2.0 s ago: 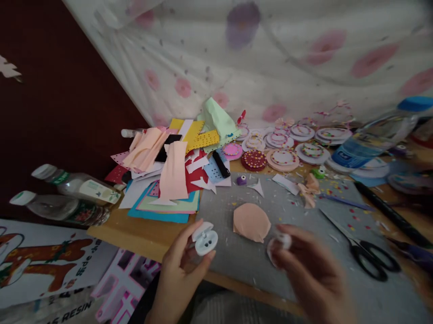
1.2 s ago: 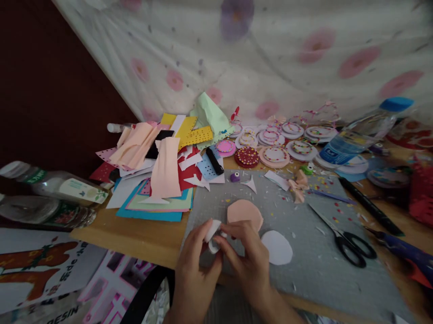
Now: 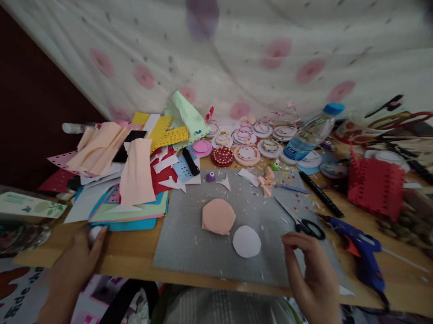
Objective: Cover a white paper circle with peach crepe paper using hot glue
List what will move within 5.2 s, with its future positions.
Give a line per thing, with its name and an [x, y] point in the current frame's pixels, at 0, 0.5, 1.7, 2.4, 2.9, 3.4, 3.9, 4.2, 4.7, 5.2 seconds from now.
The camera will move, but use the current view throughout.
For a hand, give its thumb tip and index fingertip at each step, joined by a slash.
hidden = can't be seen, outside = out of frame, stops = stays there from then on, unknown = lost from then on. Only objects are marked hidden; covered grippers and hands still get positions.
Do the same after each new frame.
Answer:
white earbud case: [131, 241] [93, 244] stops
black-handled scissors: [299, 222] [299, 222] [272, 248] [254, 249] [254, 242] [255, 242] [254, 243] [255, 245] [259, 248] [278, 224]
circle wrapped in peach crepe paper: [219, 217] [219, 217] [213, 250] [206, 237] [208, 242] [211, 245] [218, 254] [216, 256] [221, 257] [216, 233]
small peach crepe paper scrap: hidden hidden hidden hidden hidden hidden hidden hidden [251, 253] [247, 206]
right hand: [287, 249]/[282, 243] [314, 235]/[315, 229] [269, 265]/[271, 259] [261, 259]/[259, 242] [260, 249]/[260, 244] [259, 247]/[260, 240] [260, 248]/[259, 239] [261, 247]/[260, 241] [259, 249]/[260, 248] [277, 231]/[287, 224]

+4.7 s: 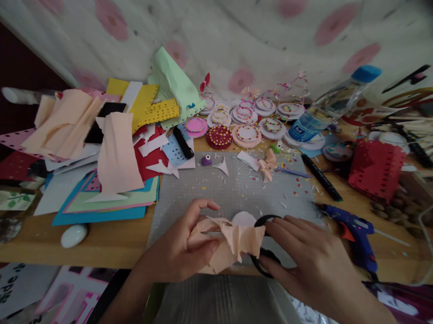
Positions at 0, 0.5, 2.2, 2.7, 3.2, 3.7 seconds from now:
black-handled scissors: [260, 239] [276, 210] [254, 196] stops
circle wrapped in peach crepe paper: [216, 243] [211, 219] [207, 208] stops
small peach crepe paper scrap: [249, 239] [244, 192] stops
long peach crepe paper strip: [118, 153] [118, 153] [118, 153] [120, 160] [119, 176] [119, 179]
left hand: [218, 243]/[218, 211] [206, 219]/[218, 203] [109, 116]/[98, 109] [158, 165]/[163, 148] [158, 167]/[165, 155] [159, 168]/[164, 155]
right hand: [264, 244]/[264, 241] [277, 217]/[286, 210] [242, 213]/[235, 202] [145, 128]/[135, 116] [94, 111]/[103, 106] [106, 122]/[114, 114]

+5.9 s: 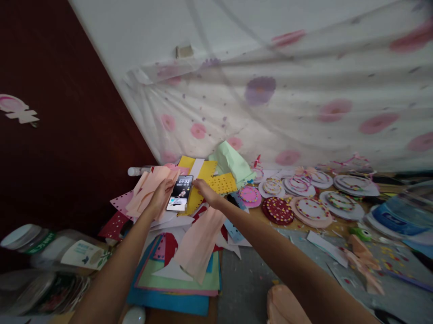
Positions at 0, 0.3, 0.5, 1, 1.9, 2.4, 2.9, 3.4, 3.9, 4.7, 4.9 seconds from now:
black-handled scissors: [369, 311] [369, 311] [369, 311] [369, 311] outside outside outside outside outside outside outside
circle wrapped in peach crepe paper: [286, 307] [286, 307] [286, 307] [286, 307] [278, 317] outside outside outside outside outside outside

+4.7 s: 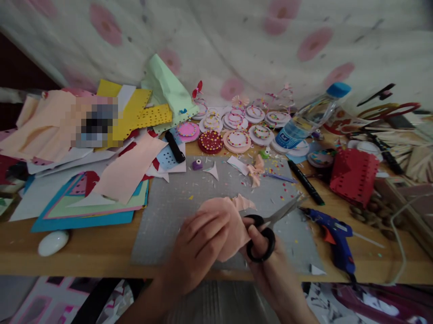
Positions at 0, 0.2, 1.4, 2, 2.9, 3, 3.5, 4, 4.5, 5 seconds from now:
black-handled scissors: [267, 226] [267, 225] [244, 253] [258, 230] [267, 221] [274, 220] [264, 220] [258, 226] [267, 225] [255, 244]
circle wrapped in peach crepe paper: [223, 228] [223, 229] [196, 243] [219, 243] [225, 249] [222, 250] [231, 262] [230, 263] [230, 262] [199, 210]
left hand: [218, 244]/[230, 232] [217, 251]/[234, 235] [207, 246]/[187, 238] [206, 264]/[216, 236] [219, 248]/[215, 220] [211, 237]/[215, 220] [219, 238]/[226, 237] [226, 247]/[219, 262] [231, 255]/[225, 262] [199, 218]/[195, 205]
right hand: [248, 228]/[239, 226] [243, 233]/[241, 224] [235, 277]/[244, 272] [229, 250]/[236, 246] [247, 222]/[251, 230] [247, 223]/[252, 226] [237, 224]/[244, 232] [231, 228]/[240, 237] [238, 224]/[241, 230] [244, 248]/[248, 237]

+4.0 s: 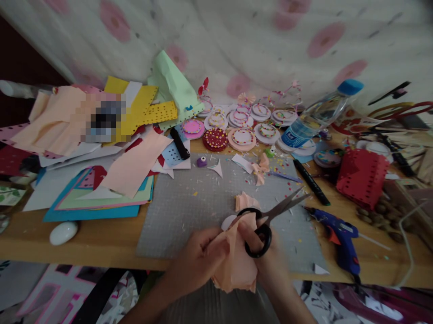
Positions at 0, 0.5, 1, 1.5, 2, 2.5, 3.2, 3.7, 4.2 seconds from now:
black-handled scissors: [264, 221] [274, 221] [261, 240] [252, 240] [260, 239] [259, 239] [257, 241] [254, 243] [253, 244]
circle wrapped in peach crepe paper: [234, 257] [235, 255] [204, 204] [206, 208] [205, 206] [205, 215] [211, 216] [215, 218] [221, 222]
left hand: [230, 241]/[223, 256] [235, 249]/[229, 257] [204, 213]/[200, 201] [207, 226]/[203, 202] [211, 225]/[205, 200] [216, 238]/[207, 213] [222, 238]/[217, 209] [231, 244]/[220, 210] [226, 246]/[223, 217]
right hand: [236, 223]/[244, 232] [243, 220]/[245, 226] [248, 244]/[252, 233] [263, 251]/[262, 242] [272, 250]/[270, 238] [271, 244]/[273, 245] [269, 249]/[275, 249] [267, 249]/[271, 253] [271, 246]/[269, 252]

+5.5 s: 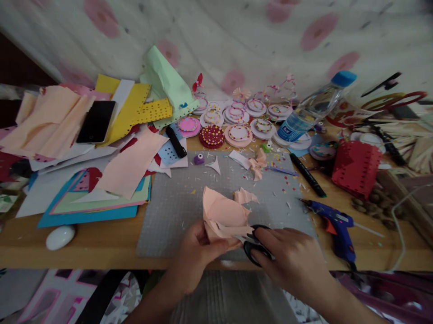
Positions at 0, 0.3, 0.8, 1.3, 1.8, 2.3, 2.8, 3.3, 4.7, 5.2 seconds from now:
black-handled scissors: [246, 239] [248, 239] [278, 248] [242, 222] [257, 217] [250, 213] [255, 220] [267, 222] [275, 227] [276, 218]
circle wrapped in peach crepe paper: [225, 216] [226, 218] [201, 215] [225, 222] [219, 234] [221, 230] [218, 229] [209, 249] [222, 238] [224, 242]
left hand: [241, 241]/[234, 221] [243, 243]/[237, 223] [196, 215]/[200, 204] [213, 239]/[220, 216] [213, 235]/[222, 216] [223, 232]/[229, 220] [209, 225]/[215, 218] [212, 221]/[211, 233] [214, 235]/[225, 234] [243, 291]/[241, 215]
right hand: [255, 242]/[258, 245] [258, 243]/[258, 245] [277, 257]/[281, 261] [219, 234]/[230, 234] [239, 234]/[246, 229] [230, 227]/[232, 222] [235, 238]/[235, 230] [243, 240]/[253, 236] [236, 233]/[250, 230] [242, 232]/[253, 224]

